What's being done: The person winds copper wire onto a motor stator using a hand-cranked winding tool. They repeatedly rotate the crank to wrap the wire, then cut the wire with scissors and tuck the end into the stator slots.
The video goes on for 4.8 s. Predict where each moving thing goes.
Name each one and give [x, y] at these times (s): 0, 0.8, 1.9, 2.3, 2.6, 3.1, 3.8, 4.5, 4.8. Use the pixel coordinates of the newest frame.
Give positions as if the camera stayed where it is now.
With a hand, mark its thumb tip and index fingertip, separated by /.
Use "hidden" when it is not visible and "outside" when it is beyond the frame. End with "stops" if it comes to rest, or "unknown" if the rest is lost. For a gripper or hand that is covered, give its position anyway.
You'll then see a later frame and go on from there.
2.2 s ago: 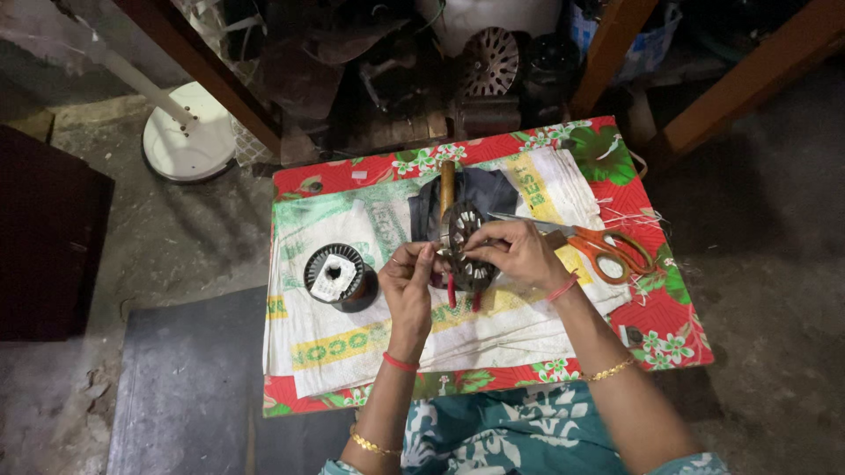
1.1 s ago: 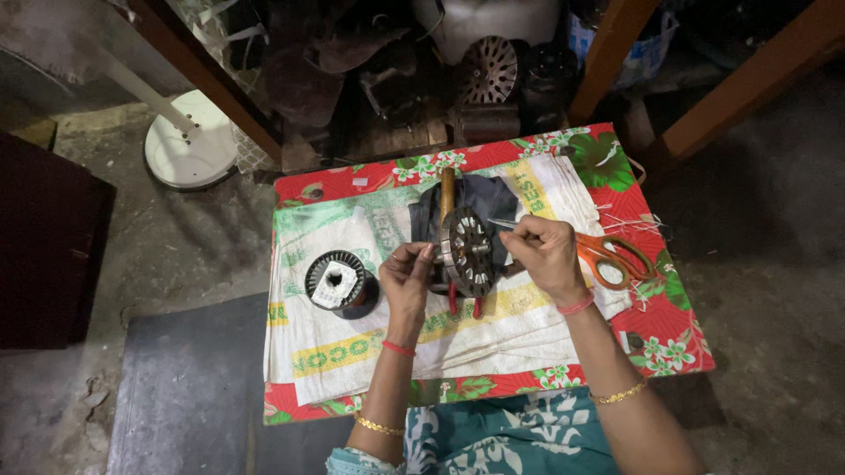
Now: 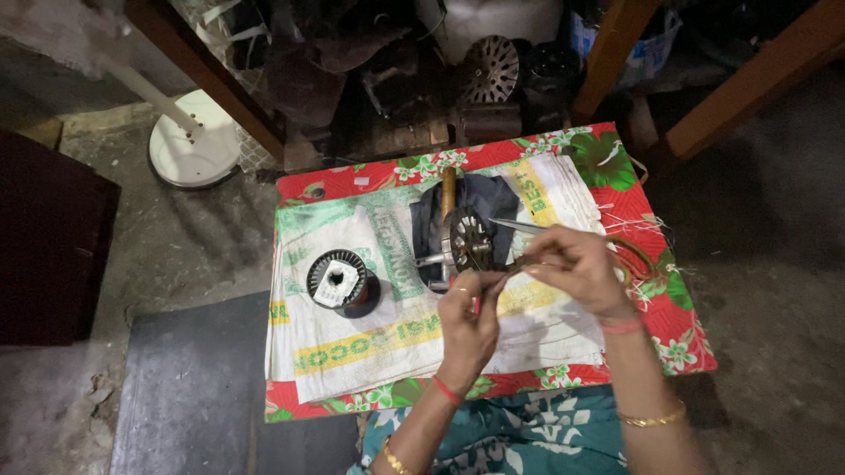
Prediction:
thin copper wire strand: [512, 270] [450, 256] [471, 240] [523, 272] [519, 284] [458, 264] [447, 255] [457, 243] [490, 243]
left hand: [496, 284]/[499, 278] [424, 250]/[426, 253] [441, 246]/[443, 246] [443, 255]/[437, 242] [514, 289]/[509, 279] [449, 271]/[455, 277] [426, 250]/[431, 257] [435, 244]/[439, 249] [430, 246]/[427, 239]
right hand: [528, 271]/[529, 256] [476, 262]/[474, 253] [502, 237]/[504, 238] [565, 282]/[560, 280] [538, 289]/[536, 286] [474, 270]/[469, 257] [468, 262]/[469, 256] [481, 243]/[483, 246] [522, 246]/[524, 246]

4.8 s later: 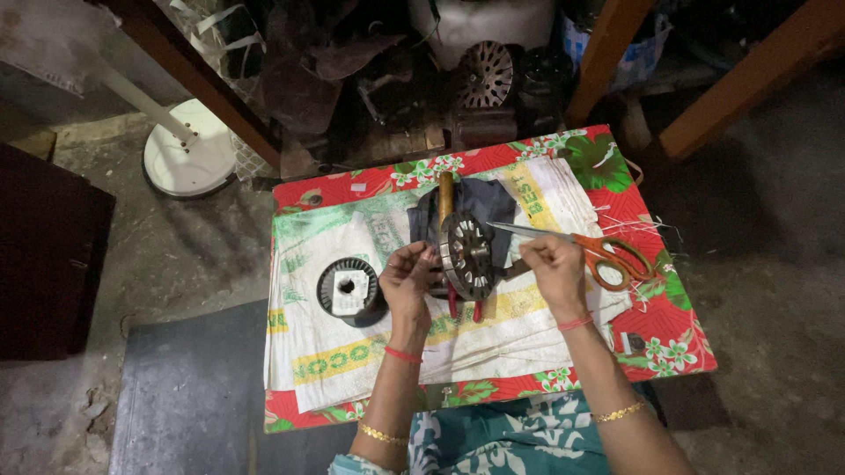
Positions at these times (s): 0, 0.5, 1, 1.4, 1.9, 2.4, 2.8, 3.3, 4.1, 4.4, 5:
black spool of copper wire: [350, 290] [350, 290] [350, 290] [350, 290] [350, 290] [350, 290] [350, 290] [367, 276] [412, 296] [362, 280] [285, 277]
flat brown stick: [519, 268] [519, 268] [519, 268] [519, 268] [519, 268] [519, 268] [567, 261] [535, 238] stops
thin copper wire strand: [486, 248] [501, 256] [502, 258] [503, 255] [503, 258] [506, 256] hidden hidden [465, 300] [492, 278] hidden
left hand: [426, 252]/[424, 245] [461, 251]/[448, 259] [464, 246]/[449, 263] [473, 251]/[453, 260] [466, 252]/[455, 264] [473, 287]/[445, 266] [394, 299]/[337, 275] [386, 285]/[360, 249] [398, 291]/[375, 250] [331, 278]/[340, 256] [249, 290]/[251, 273]
right hand: [518, 250]/[520, 251] [508, 255]/[516, 262] [510, 256]/[517, 262] [510, 254]/[518, 260] [510, 254]/[517, 260] [515, 251]/[520, 258] [514, 259]/[522, 242] [446, 322]/[463, 278] [482, 301]/[485, 300] [517, 282]/[517, 282] [598, 236]/[592, 244]

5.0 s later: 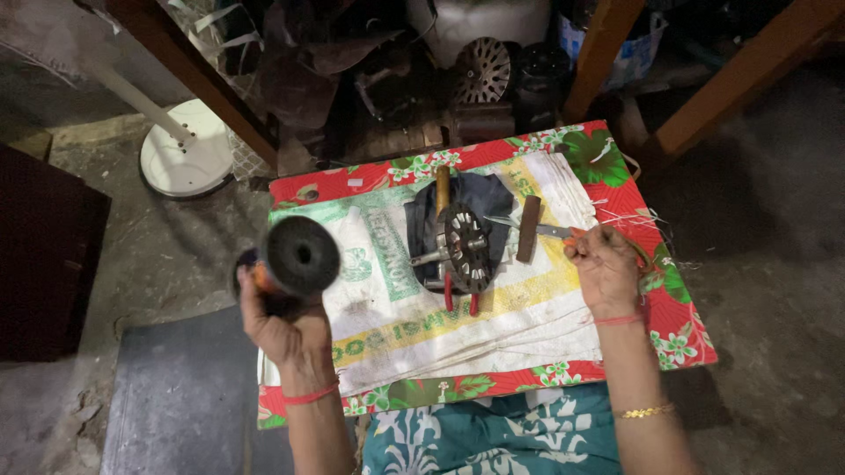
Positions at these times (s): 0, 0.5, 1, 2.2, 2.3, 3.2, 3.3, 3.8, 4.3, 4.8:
black spool of copper wire: [284, 268] [431, 311] [376, 263] [312, 259] stops
thin copper wire strand: hidden hidden [486, 308] [462, 242] [459, 244] [478, 265] [478, 263] [457, 259] [446, 257] [446, 254]
left hand: [248, 280]/[249, 264] [412, 295]/[413, 250] [358, 255]/[320, 243] [387, 266]/[366, 239] [412, 268]/[397, 240] [480, 275]/[483, 270] [478, 274]/[480, 273] [450, 261]/[451, 262] [421, 249]/[423, 253] [421, 245]/[423, 246]
right hand: [597, 227]/[591, 235] [496, 293]/[462, 245] [506, 297]/[502, 309] [470, 244]/[471, 230] [469, 244]/[472, 236] [489, 266]/[477, 253] [488, 266]/[471, 251] [472, 263]/[464, 254] stops

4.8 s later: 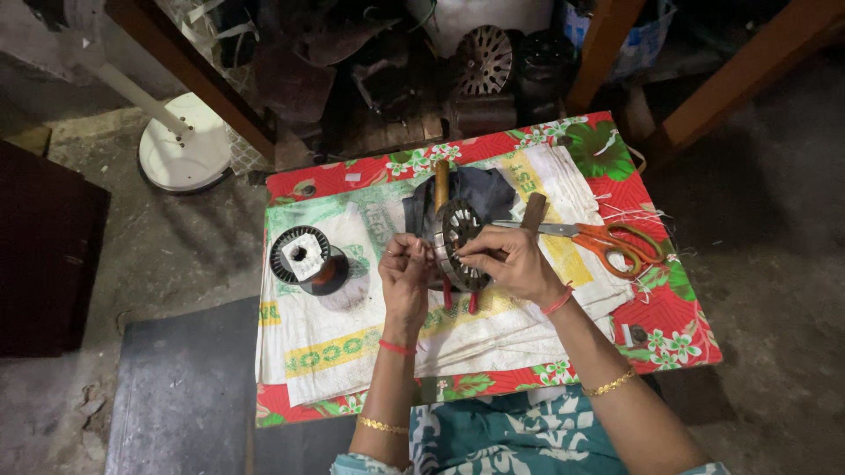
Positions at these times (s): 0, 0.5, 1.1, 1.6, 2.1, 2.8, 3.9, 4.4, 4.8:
thin copper wire strand: [444, 252] [448, 232] [501, 235] [484, 268] [442, 252] [444, 237] [512, 269] [454, 258] [442, 252]
left hand: [418, 242]/[420, 244] [430, 237]/[428, 238] [454, 258]/[451, 235] [475, 276]/[477, 278] [415, 247]/[419, 249] [421, 239]/[421, 243] [500, 280]/[501, 274] [439, 261]/[442, 264] [418, 246]/[420, 250]
right hand: [464, 260]/[462, 254] [466, 231]/[470, 237] [530, 235]/[537, 246] [492, 270]/[486, 260] [465, 254]/[466, 246] [464, 236]/[466, 241] [527, 274]/[527, 267] [470, 260]/[466, 252] [466, 257]/[466, 253]

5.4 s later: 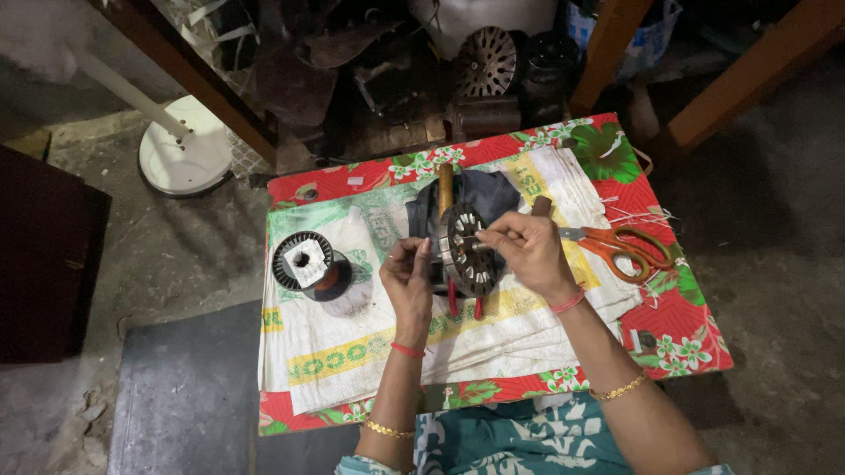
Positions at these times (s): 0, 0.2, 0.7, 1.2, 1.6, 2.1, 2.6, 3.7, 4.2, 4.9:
thin copper wire strand: [456, 237] [481, 237] [535, 262] [463, 264] [445, 254] [452, 246] [513, 241] [451, 255] [455, 247] [479, 239]
left hand: [428, 243]/[430, 247] [435, 249]/[436, 245] [510, 278]/[514, 259] [456, 271]/[460, 271] [420, 251]/[426, 256] [427, 247]/[429, 252] [422, 249]/[417, 241] [431, 248]/[435, 253] stops
right hand: [484, 235]/[489, 242] [520, 232]/[525, 238] [564, 259]/[566, 260] [477, 264]/[472, 256] [470, 264]/[469, 258] [476, 248]/[479, 250] [549, 237]/[551, 243] [476, 260]/[472, 253] [478, 251]/[481, 253] [517, 232]/[521, 237]

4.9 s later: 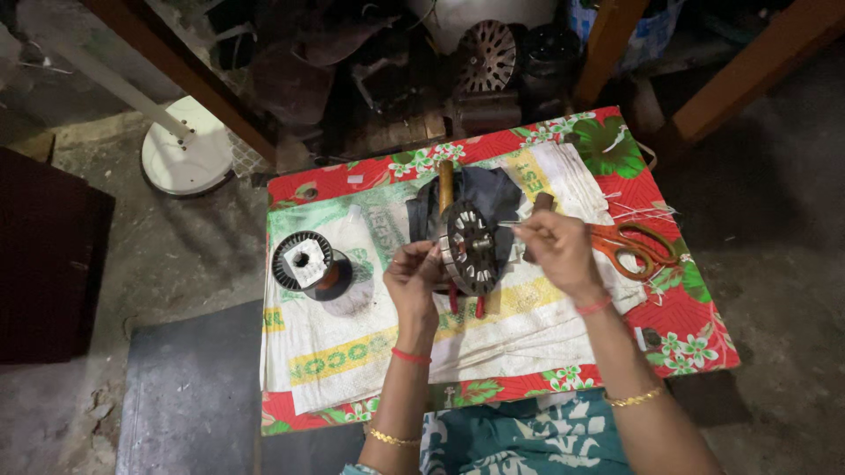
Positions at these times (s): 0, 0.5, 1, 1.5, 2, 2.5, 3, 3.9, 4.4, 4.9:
thin copper wire strand: [479, 237] [530, 266] [458, 260] [446, 252] [451, 240] [471, 238] [540, 259] [450, 256] [449, 254] [456, 239]
left hand: [435, 250]/[433, 248] [510, 277]/[516, 257] [440, 263]/[444, 263] [421, 248]/[424, 251] [427, 240]/[429, 243] [434, 244]/[437, 247] [518, 272]/[516, 241] [430, 261]/[435, 259] [417, 249]/[422, 254] [424, 240]/[425, 240]
right hand: [518, 231]/[522, 235] [550, 269]/[551, 267] [478, 263]/[474, 257] [472, 263]/[469, 257] [476, 241]/[478, 245] [508, 233]/[516, 243] [563, 260]/[566, 263] [469, 265]/[467, 258] [473, 261]/[476, 259] [478, 245]/[479, 249]

